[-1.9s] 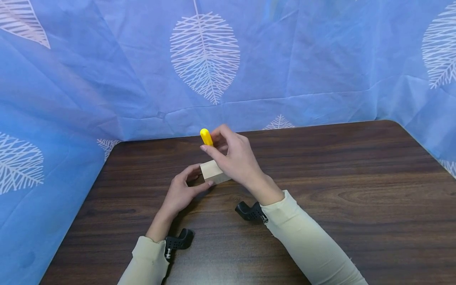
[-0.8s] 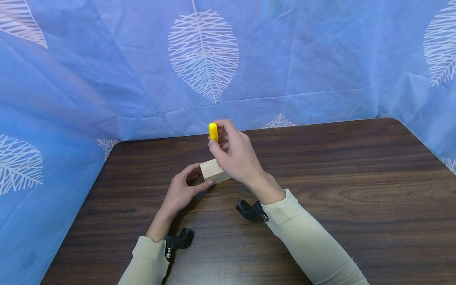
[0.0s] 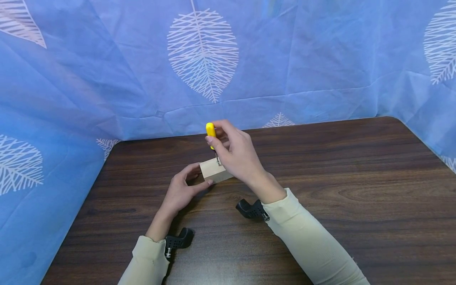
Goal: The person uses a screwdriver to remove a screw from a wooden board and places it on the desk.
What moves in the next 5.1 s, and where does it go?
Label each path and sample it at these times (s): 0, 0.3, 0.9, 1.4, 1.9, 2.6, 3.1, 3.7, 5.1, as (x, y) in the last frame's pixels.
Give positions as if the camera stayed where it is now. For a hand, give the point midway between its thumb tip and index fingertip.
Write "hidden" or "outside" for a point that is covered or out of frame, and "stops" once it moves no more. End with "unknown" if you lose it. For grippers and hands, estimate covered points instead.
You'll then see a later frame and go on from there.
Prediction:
yellow-handled screwdriver: (212, 137) (215, 135) (215, 137) (212, 138) (215, 139) (211, 138) (216, 139) (211, 141) (286, 152)
right hand: (212, 133) (216, 132) (214, 137) (212, 135) (216, 136) (212, 138) (214, 139) (208, 142) (286, 145)

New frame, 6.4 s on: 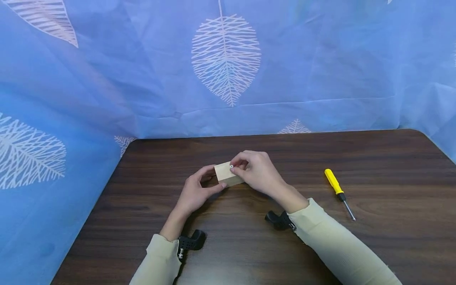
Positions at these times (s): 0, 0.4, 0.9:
small metal screw: (232, 167) (257, 159) hidden
right hand: (236, 167) (263, 160) (297, 184)

